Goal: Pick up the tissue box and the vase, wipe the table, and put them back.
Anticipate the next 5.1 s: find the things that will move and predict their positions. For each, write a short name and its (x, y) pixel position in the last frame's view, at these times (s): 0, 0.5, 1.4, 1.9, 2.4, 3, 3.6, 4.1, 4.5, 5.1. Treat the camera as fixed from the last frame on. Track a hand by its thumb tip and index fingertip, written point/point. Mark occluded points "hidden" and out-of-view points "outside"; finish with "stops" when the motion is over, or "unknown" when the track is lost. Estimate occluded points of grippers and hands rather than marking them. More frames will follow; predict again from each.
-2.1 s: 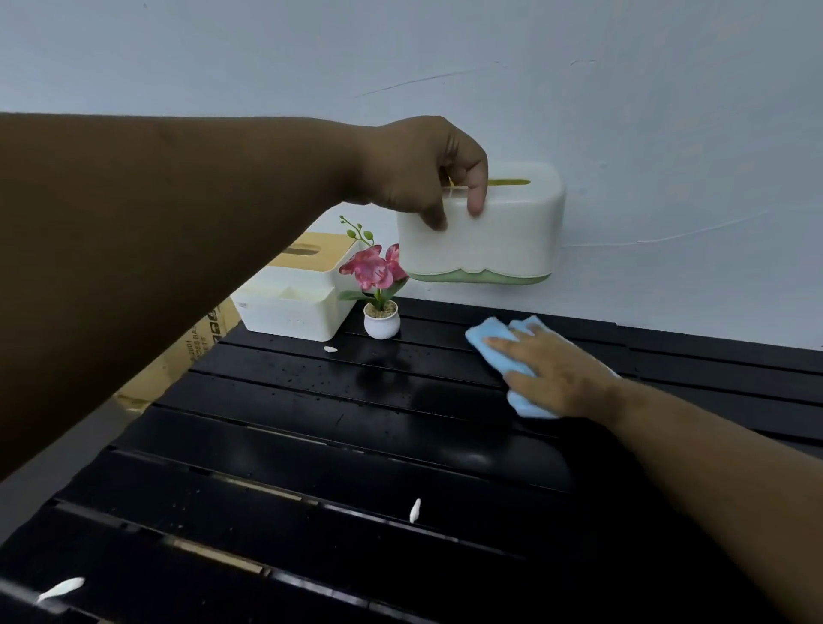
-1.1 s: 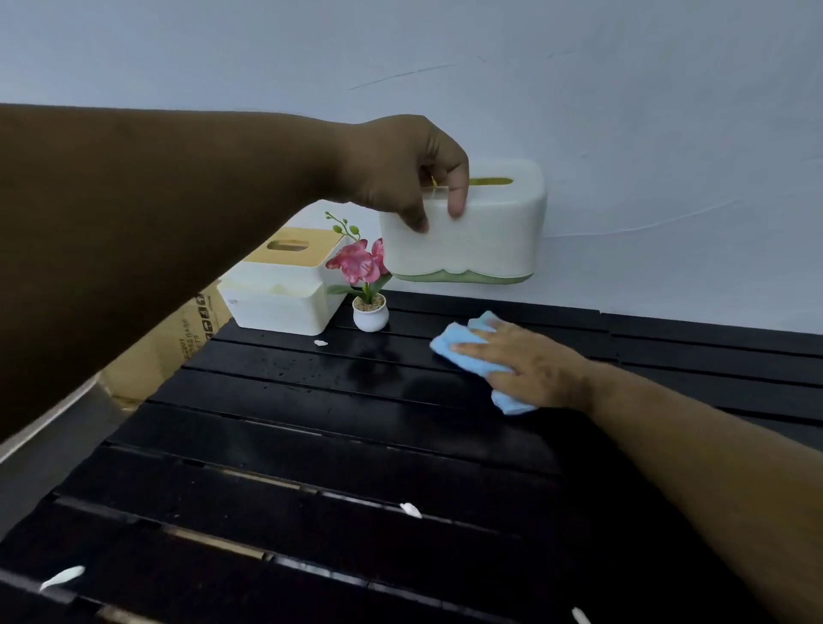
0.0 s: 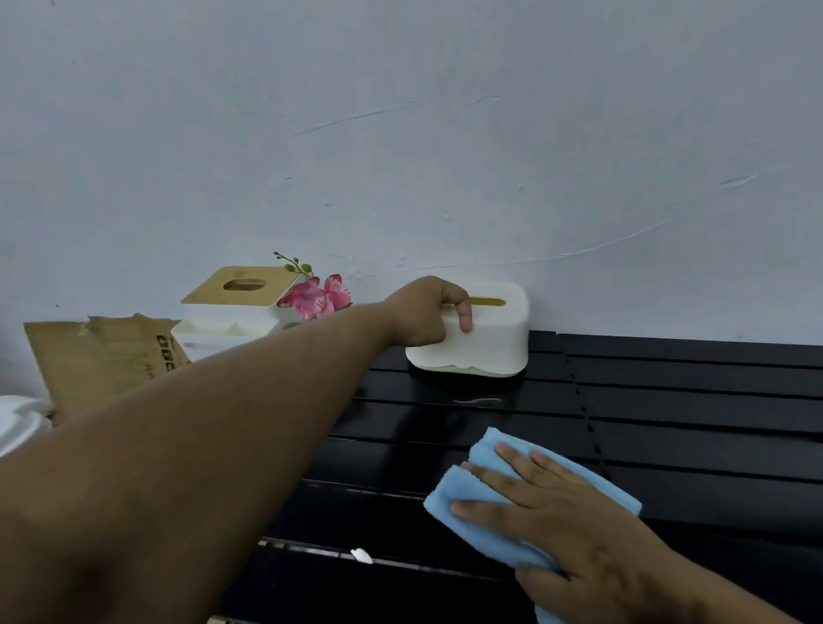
small white vase with pink orchid: (316, 302) (316, 302) (334, 341) (301, 277) (292, 291) (274, 280) (294, 300) (352, 324) (366, 335) (362, 334)
light blue cloth: (525, 508) (523, 522) (392, 440) (354, 354) (310, 429) (347, 360) (331, 451) (353, 475) (375, 434) (369, 436)
left hand: (424, 330)/(465, 335) (396, 332)/(415, 331) (321, 361)/(350, 335) (275, 289)/(315, 262) (269, 303)/(308, 276) (252, 293)/(289, 265) (275, 304)/(313, 282) (337, 335)/(368, 315) (352, 345)/(382, 327) (272, 356)/(285, 325)
right hand: (517, 563)/(451, 507) (513, 561)/(450, 503) (361, 469)/(339, 425) (329, 367)/(330, 338) (310, 460)/(260, 436) (325, 374)/(324, 342) (321, 488)/(277, 453) (344, 511)/(296, 460) (352, 460)/(327, 412) (341, 468)/(318, 416)

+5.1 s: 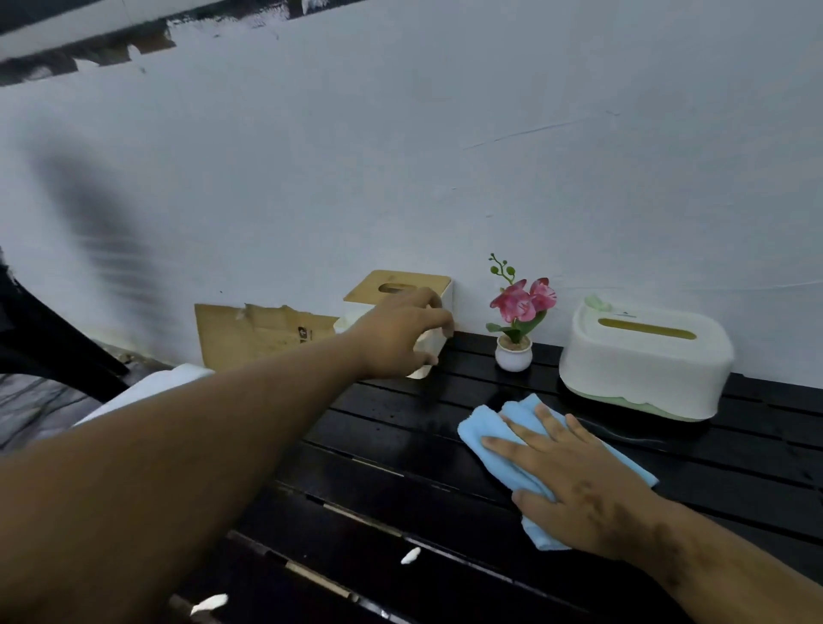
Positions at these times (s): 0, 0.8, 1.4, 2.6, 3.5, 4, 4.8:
white tissue box with wooden lid: (392, 319) (365, 303) (330, 272) (326, 265) (374, 313) (420, 332) (419, 326)
light blue cloth: (545, 461) (454, 415) (353, 433) (307, 458) (474, 500) (482, 502) (479, 445)
left hand: (436, 362)/(449, 332) (369, 335)/(387, 290) (347, 297)/(366, 238) (332, 287)/(357, 230) (367, 346)/(391, 293) (408, 368)/(431, 326) (226, 583)/(233, 508)
right hand: (518, 490)/(484, 430) (430, 431)/(408, 398) (345, 470)/(308, 438) (324, 481)/(268, 465) (462, 547)/(414, 489) (466, 546)/(416, 479) (462, 464)/(435, 421)

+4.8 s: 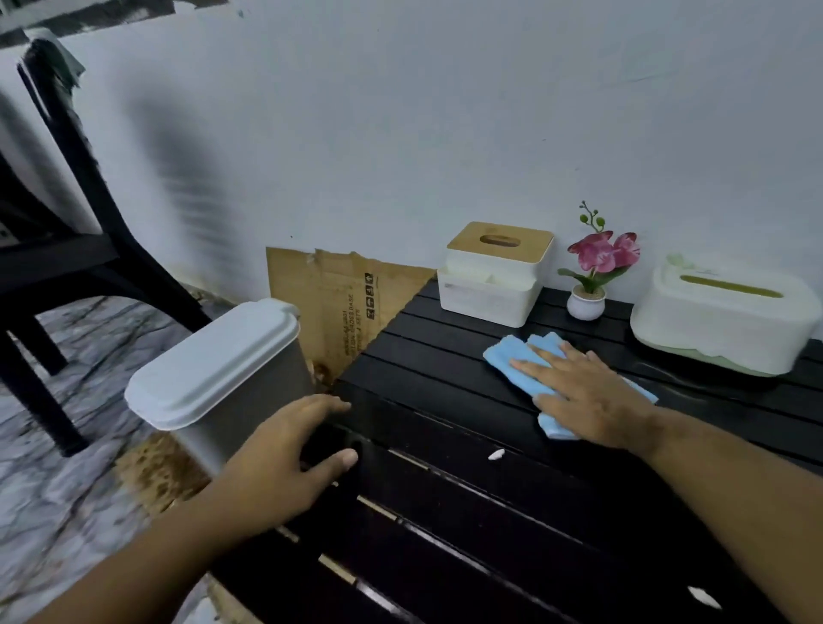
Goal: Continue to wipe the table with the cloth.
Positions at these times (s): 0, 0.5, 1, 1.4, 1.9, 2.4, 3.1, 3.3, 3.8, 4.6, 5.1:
light blue cloth: (556, 378) (458, 393) (377, 393) (437, 356) (333, 403) (365, 397) (327, 419) (295, 446) (308, 496) (266, 518) (361, 597)
left hand: (358, 453)/(354, 403) (337, 511)/(332, 436) (311, 522)/(305, 453) (313, 520)/(304, 461) (286, 476)/(267, 420) (408, 375)/(365, 344) (349, 424)/(376, 376) (312, 454)/(341, 400) (366, 522)/(384, 444) (288, 535)/(306, 454) outside/(431, 518)
right hand: (539, 393)/(514, 356) (457, 408)/(422, 380) (352, 417)/(331, 384) (413, 370)/(409, 342) (343, 385)/(335, 342) (443, 416)/(450, 373) (426, 441)/(439, 391) (425, 442)/(439, 392) (453, 490)/(466, 418) (471, 615)/(491, 513) outside/(533, 535)

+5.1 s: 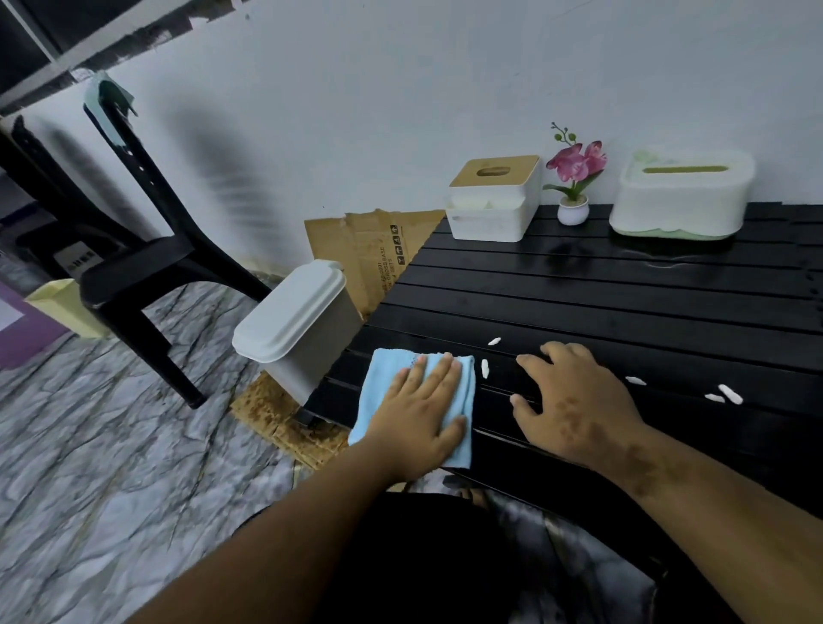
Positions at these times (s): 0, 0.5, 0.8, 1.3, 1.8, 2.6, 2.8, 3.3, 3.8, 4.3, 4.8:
light blue cloth: (415, 405) (386, 332) (449, 349) (409, 300) (535, 315) (420, 363) (500, 394) (456, 379) (424, 384) (435, 383) (563, 418)
long white scrap: (485, 368) (485, 368) (495, 384) (622, 457) stops
small white scrap: (494, 341) (494, 341) (494, 341) (494, 341) (494, 341) (494, 341) (494, 341) (494, 341) (494, 341) (494, 341) (681, 411)
left hand: (459, 415)/(454, 362) (420, 326)/(410, 294) (494, 364)/(503, 319) (440, 301)/(434, 272) (563, 341)/(594, 309) (455, 371)/(457, 326) (549, 413)/(548, 353) (486, 391)/(489, 340) (462, 395)/(465, 347) (473, 394)/(473, 346) (619, 448)/(618, 377)
right hand: (508, 395)/(517, 356) (525, 428)/(529, 376) (524, 427)/(528, 375) (560, 459)/(570, 424) (559, 456)/(569, 418) (563, 465)/(573, 427) (608, 474)/(614, 432) (656, 514)/(666, 445) (665, 521)/(670, 451) (680, 518)/(679, 450) (684, 528)/(688, 473)

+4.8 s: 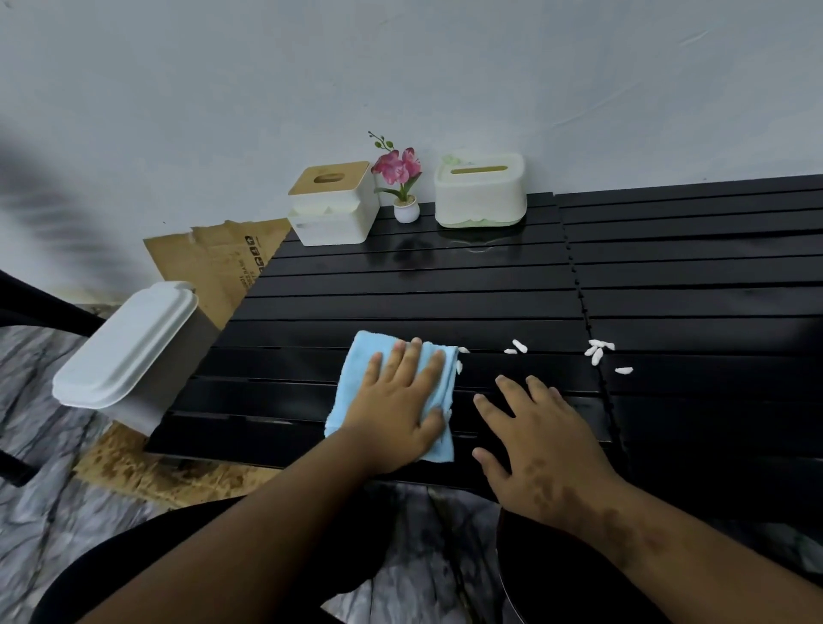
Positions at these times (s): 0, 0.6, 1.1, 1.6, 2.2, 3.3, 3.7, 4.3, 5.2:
light blue cloth: (395, 394) (378, 314) (437, 319) (395, 352) (462, 394) (489, 396) (417, 351) (548, 344) (421, 372)
long white scrap: (429, 414) (429, 414) (429, 414) (429, 414) (530, 428) (541, 428) stops
small white scrap: (459, 367) (470, 353) (470, 353) (470, 353) (470, 353) (470, 353) (470, 353) (630, 371) (626, 406)
cluster of white scraps: (598, 350) (598, 350) (598, 350) (598, 350) (598, 350) (598, 350) (598, 350) (607, 376) (608, 386)
left hand: (437, 408)/(436, 349) (411, 317)/(416, 279) (451, 335)/(478, 298) (421, 371)/(442, 327) (507, 407)/(494, 345) (541, 410)/(526, 350) (455, 352)/(444, 309) (560, 370)/(609, 343) (454, 383)/(460, 336)
right hand: (482, 459)/(491, 415) (511, 454)/(529, 417) (512, 452)/(529, 411) (513, 453)/(529, 418) (597, 446)/(598, 391) (622, 458)/(625, 393) (639, 460)/(630, 399) (656, 458)/(650, 408) (653, 469)/(662, 426)

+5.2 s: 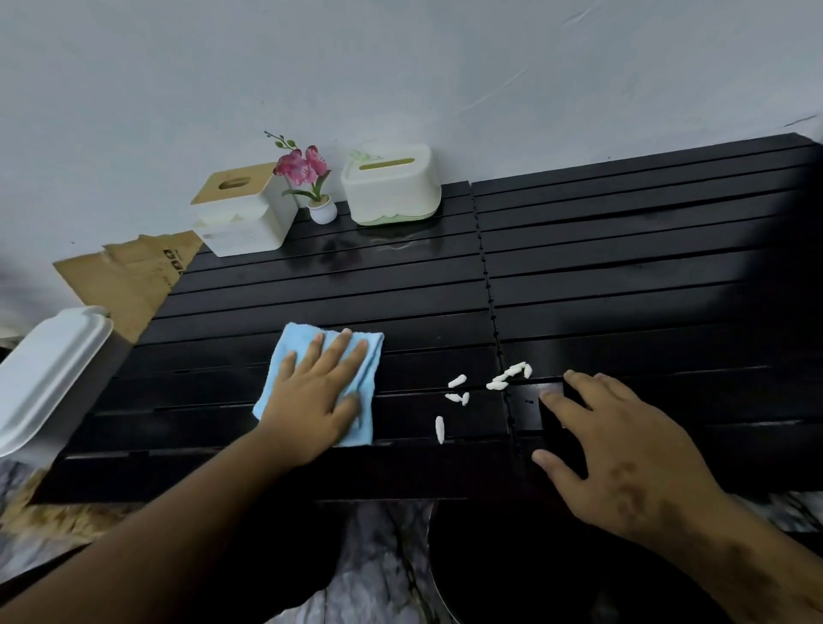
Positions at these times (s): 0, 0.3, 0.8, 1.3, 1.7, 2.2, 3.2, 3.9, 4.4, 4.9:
light blue cloth: (321, 383) (379, 416) (288, 381) (410, 302) (568, 314) (563, 312) (627, 360) (615, 425) (524, 372) (558, 472)
long white scrap: (440, 428) (444, 430) (460, 437) (460, 437) (460, 437) (460, 437) (460, 437) hidden hidden hidden
cluster of white scraps: (509, 376) (509, 376) (509, 376) (509, 376) (509, 376) (509, 376) (509, 376) (509, 376) (509, 376) (496, 585)
left hand: (354, 391)/(364, 341) (426, 428)/(426, 362) (320, 384)/(325, 333) (446, 302)/(450, 263) (620, 322)/(607, 274) (469, 374)/(455, 344) (399, 477)/(394, 438) stops
right hand: (537, 458)/(555, 411) (529, 456)/(541, 392) (529, 456)/(539, 391) (534, 448)/(541, 381) (635, 425)/(653, 368) (555, 322)/(583, 295) (566, 358)/(546, 319) (564, 445)/(527, 388) (479, 387)/(452, 348) (539, 525)/(473, 497)

